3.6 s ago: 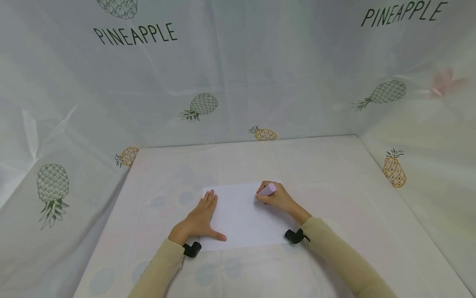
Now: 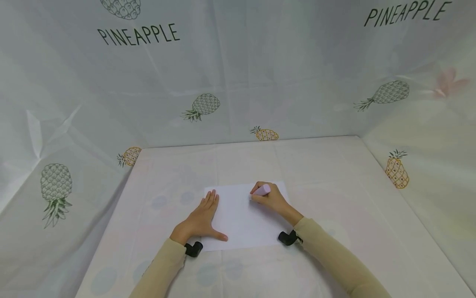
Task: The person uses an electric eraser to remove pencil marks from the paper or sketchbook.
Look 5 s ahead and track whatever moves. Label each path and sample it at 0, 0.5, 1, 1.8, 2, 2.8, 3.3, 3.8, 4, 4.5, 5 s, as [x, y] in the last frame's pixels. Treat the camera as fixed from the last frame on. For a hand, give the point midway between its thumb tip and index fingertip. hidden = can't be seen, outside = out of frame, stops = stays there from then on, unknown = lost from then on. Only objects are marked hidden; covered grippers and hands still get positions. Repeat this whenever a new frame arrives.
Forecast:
lilac electric eraser: [262, 190] [261, 191] [262, 192] [264, 193] [266, 193] [271, 193] [273, 193] [271, 193] [268, 192] [264, 191] [260, 190]
right hand: [254, 198] [252, 198] [254, 199] [255, 200] [257, 198] [263, 198] [265, 200] [262, 199] [260, 199] [256, 198] [253, 198]

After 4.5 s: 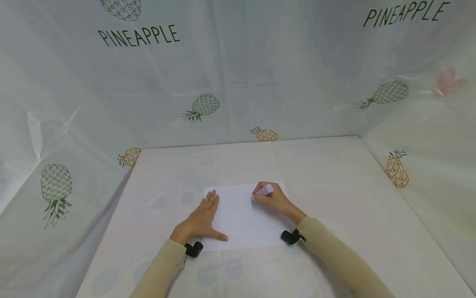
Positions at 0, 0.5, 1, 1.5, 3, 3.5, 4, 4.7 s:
lilac electric eraser: [264, 191] [260, 190] [263, 191] [267, 189] [276, 192] [284, 192] [303, 198] [304, 202]
right hand: [256, 198] [253, 198] [256, 197] [258, 195] [277, 193] [286, 190] [306, 196] [308, 202]

